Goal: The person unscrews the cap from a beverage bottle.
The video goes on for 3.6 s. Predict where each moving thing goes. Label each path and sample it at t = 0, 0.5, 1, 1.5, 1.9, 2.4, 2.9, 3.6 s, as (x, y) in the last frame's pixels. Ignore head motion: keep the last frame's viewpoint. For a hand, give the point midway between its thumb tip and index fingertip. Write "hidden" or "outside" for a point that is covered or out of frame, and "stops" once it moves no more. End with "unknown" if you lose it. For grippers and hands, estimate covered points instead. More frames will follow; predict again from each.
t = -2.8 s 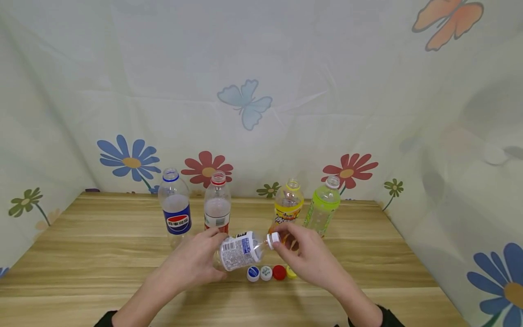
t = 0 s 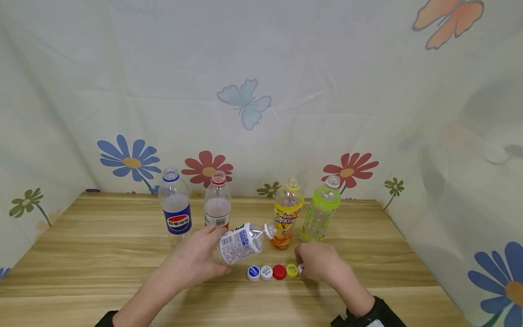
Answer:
clear plastic bottle with white and blue label: (239, 243) (240, 243) (245, 244) (249, 245) (250, 244) (251, 243) (257, 232) (256, 224)
left hand: (236, 248) (237, 247) (243, 249) (247, 251) (251, 253) (252, 252) (242, 249) (225, 254)
right hand: (305, 269) (297, 260) (270, 243) (265, 241) (260, 244) (259, 241) (267, 226) (265, 214)

